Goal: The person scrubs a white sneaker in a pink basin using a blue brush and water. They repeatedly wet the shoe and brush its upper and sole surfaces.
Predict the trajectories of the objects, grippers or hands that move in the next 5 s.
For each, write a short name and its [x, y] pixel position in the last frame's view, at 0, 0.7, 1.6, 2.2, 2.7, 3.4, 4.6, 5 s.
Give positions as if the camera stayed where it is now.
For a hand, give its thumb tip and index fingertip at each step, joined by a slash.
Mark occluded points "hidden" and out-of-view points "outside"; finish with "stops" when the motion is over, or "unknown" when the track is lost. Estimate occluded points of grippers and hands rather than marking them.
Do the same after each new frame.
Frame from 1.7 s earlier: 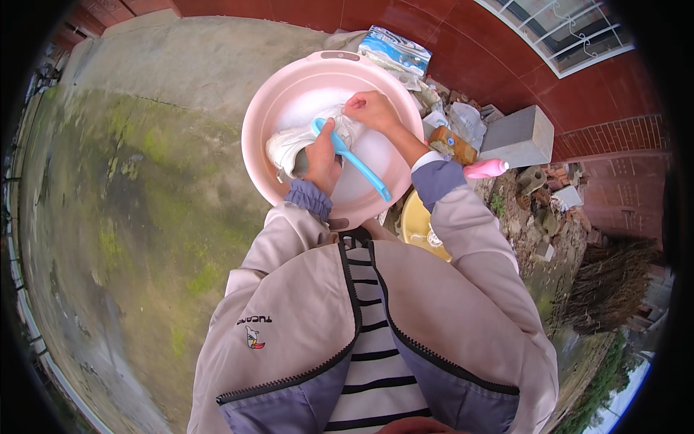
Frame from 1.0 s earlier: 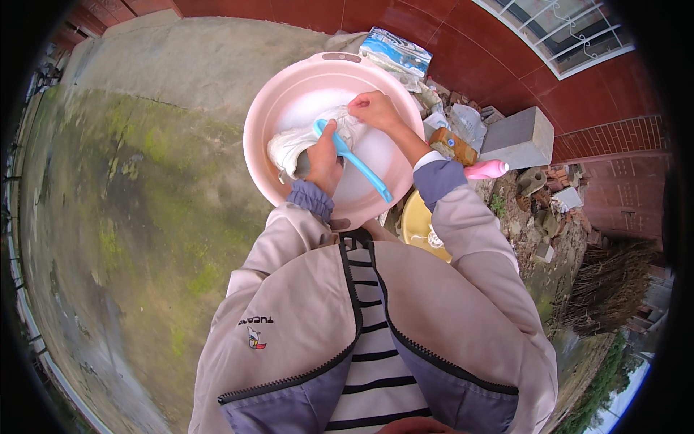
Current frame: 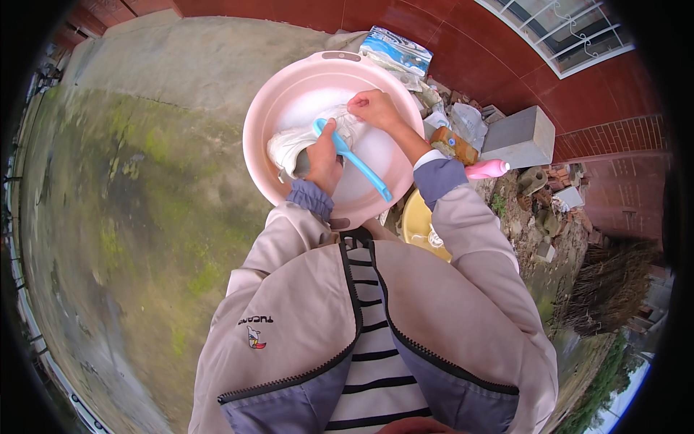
blue scrub brush: [354, 158] [353, 159] [353, 157] [352, 160] [352, 160] [351, 160] [361, 131] [345, 143]
left hand: [331, 119]/[333, 125] [331, 119]/[334, 126] [330, 119]/[333, 125] [329, 120]/[330, 126] [329, 120]/[331, 127] [331, 120]/[331, 127] [323, 127]/[327, 125] [320, 129]/[326, 128]
right hand: [346, 109]/[350, 108] [345, 112]/[348, 109] [347, 110]/[348, 106] [355, 109]/[356, 108] [357, 109]/[358, 108] [356, 108]/[357, 108] [354, 128]/[351, 114] [350, 133]/[348, 119]

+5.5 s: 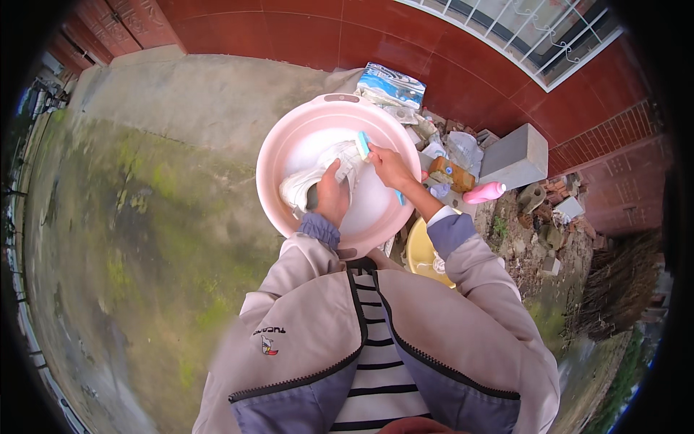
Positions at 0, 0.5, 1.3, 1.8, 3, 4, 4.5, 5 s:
white sneaker: [318, 174] [324, 158] [327, 159] [322, 164] [323, 162] [329, 161] [328, 163] [321, 165]
blue scrub brush: [378, 166] [394, 168] [383, 171] [371, 180] [376, 154] [394, 160] [388, 162] [371, 172]
left hand: [336, 159]/[343, 155] [332, 152]/[341, 149] [346, 145]/[352, 138] [342, 144]/[347, 141] [351, 147]/[353, 143] [343, 146]/[350, 140] [353, 145]/[355, 139] [346, 146]/[351, 146]
right hand: [369, 153]/[368, 140] [389, 156]/[388, 141] [380, 167]/[380, 145] [364, 177]/[366, 157] [371, 144]/[373, 130] [392, 143]/[381, 147] [382, 154]/[382, 134] [368, 171]/[366, 151]

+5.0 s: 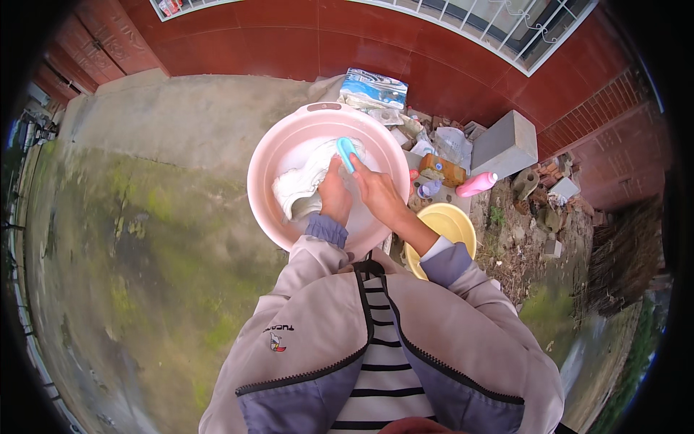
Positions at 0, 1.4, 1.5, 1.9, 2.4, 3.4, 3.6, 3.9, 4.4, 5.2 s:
white sneaker: [311, 174] [330, 164] [330, 164] [329, 168] [318, 182] [311, 174] [310, 177] [314, 177] [314, 172] [319, 172]
blue scrub brush: [360, 176] [391, 169] [392, 171] [394, 155] [365, 170] [370, 163] [368, 165] [374, 158] [384, 162] [393, 156]
left hand: [334, 153]/[338, 152] [331, 148]/[342, 139] [331, 149]/[341, 140] [335, 150]/[342, 142] [343, 157]/[347, 154] [346, 153]/[347, 144] stops
right hand: [357, 175]/[353, 156] [385, 149]/[376, 155] [388, 147]/[378, 156] [388, 143]/[391, 129] [359, 157]/[367, 153] [366, 153]/[376, 151] [364, 153]/[373, 151] [369, 144]/[379, 145] [378, 153]/[387, 153] [387, 142]/[396, 144]

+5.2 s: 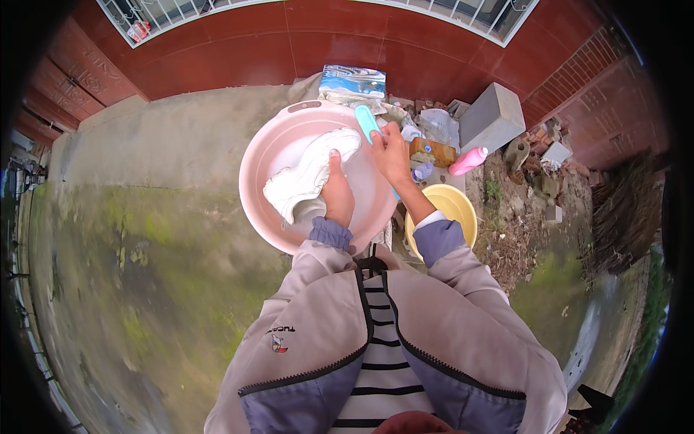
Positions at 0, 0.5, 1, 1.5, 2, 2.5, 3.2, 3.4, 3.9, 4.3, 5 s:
white sneaker: [309, 173] [314, 176] [310, 177] [307, 179] [306, 179] [310, 159] [310, 160] [314, 162] [312, 163] [316, 166] [307, 146]
blue scrub brush: [381, 145] [392, 162] [376, 168] [370, 168] [374, 169] [380, 143] [364, 149] [359, 138] [368, 165] [358, 139] [336, 136]
left hand: [331, 152]/[334, 145] [333, 158]/[335, 157] [320, 161]/[318, 162] [319, 163]/[317, 164] [315, 162]/[316, 162] [294, 150]/[308, 136] [298, 153]/[310, 139] [301, 154]/[312, 140] [305, 154]/[317, 146] [306, 156]/[318, 147] [289, 146]/[300, 126]
right hand: [373, 132]/[381, 133] [382, 164]/[383, 154] [365, 172]/[362, 163] [360, 174]/[359, 165] [361, 175]/[360, 165] [370, 144]/[365, 117] [355, 149]/[350, 116] [350, 143]/[345, 114] [359, 159]/[352, 132] [350, 147]/[344, 118] [328, 136]/[327, 110]

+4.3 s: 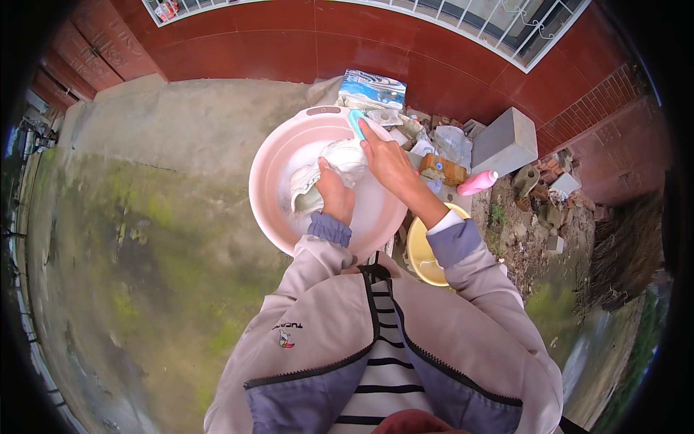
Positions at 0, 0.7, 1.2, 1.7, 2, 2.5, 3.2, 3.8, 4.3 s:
white sneaker: [327, 170] [320, 149] [303, 151] [297, 161] [296, 161] [300, 154] [301, 149] [311, 141] [333, 138]
blue scrub brush: [372, 149] [351, 144] [336, 162] [339, 168] [339, 169] [326, 148] [315, 137] [330, 135] [364, 143]
left hand: [319, 159]/[331, 152] [302, 147]/[315, 129] [302, 151]/[307, 133] [312, 162]/[303, 141] [305, 159]/[297, 140] [294, 152]/[299, 135] [318, 147]/[309, 132] [303, 145]/[315, 133] [315, 142]/[329, 128]
right hand: [364, 156]/[361, 127] [344, 142]/[345, 116] [326, 148]/[327, 121] [326, 156]/[324, 132] [325, 158]/[322, 136] [319, 150]/[315, 123] [308, 142]/[303, 113] [326, 143]/[322, 114] [352, 144]/[352, 115]

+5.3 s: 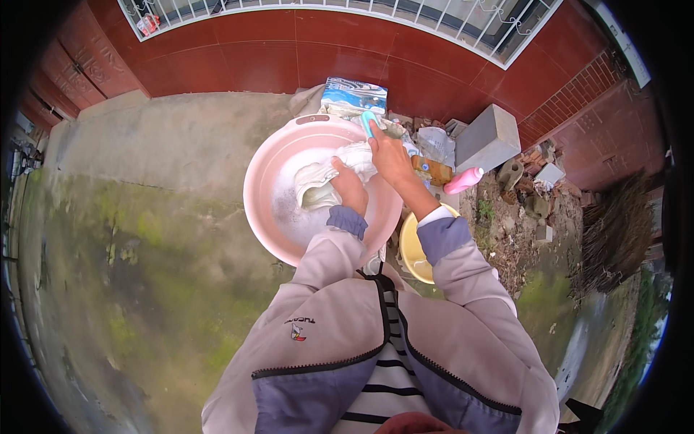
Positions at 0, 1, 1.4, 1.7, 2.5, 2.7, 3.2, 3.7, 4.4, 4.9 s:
white sneaker: [335, 171] [333, 185] [324, 187] [320, 183] [318, 188] [318, 188] [319, 188] [319, 188] [317, 186] [312, 191]
blue scrub brush: [382, 149] [381, 176] [390, 193] [376, 186] [381, 190] [372, 185] [376, 187] [403, 196] [394, 191] [376, 183]
left hand: [334, 158]/[336, 153] [333, 168]/[339, 168] [328, 167]/[333, 178] [329, 166]/[334, 177] [326, 169]/[330, 179] [328, 170]/[333, 179] [328, 169]/[333, 176] [323, 172]/[329, 179] [320, 170]/[325, 174] [319, 170]/[324, 173]
right hand: [374, 145]/[373, 124] [375, 179]/[366, 161] [379, 195]/[368, 177] [370, 189]/[359, 171] [369, 189]/[358, 175] [368, 189]/[357, 174] [369, 188]/[358, 174] [385, 195]/[371, 178] [380, 192]/[366, 177] [370, 187]/[354, 171]

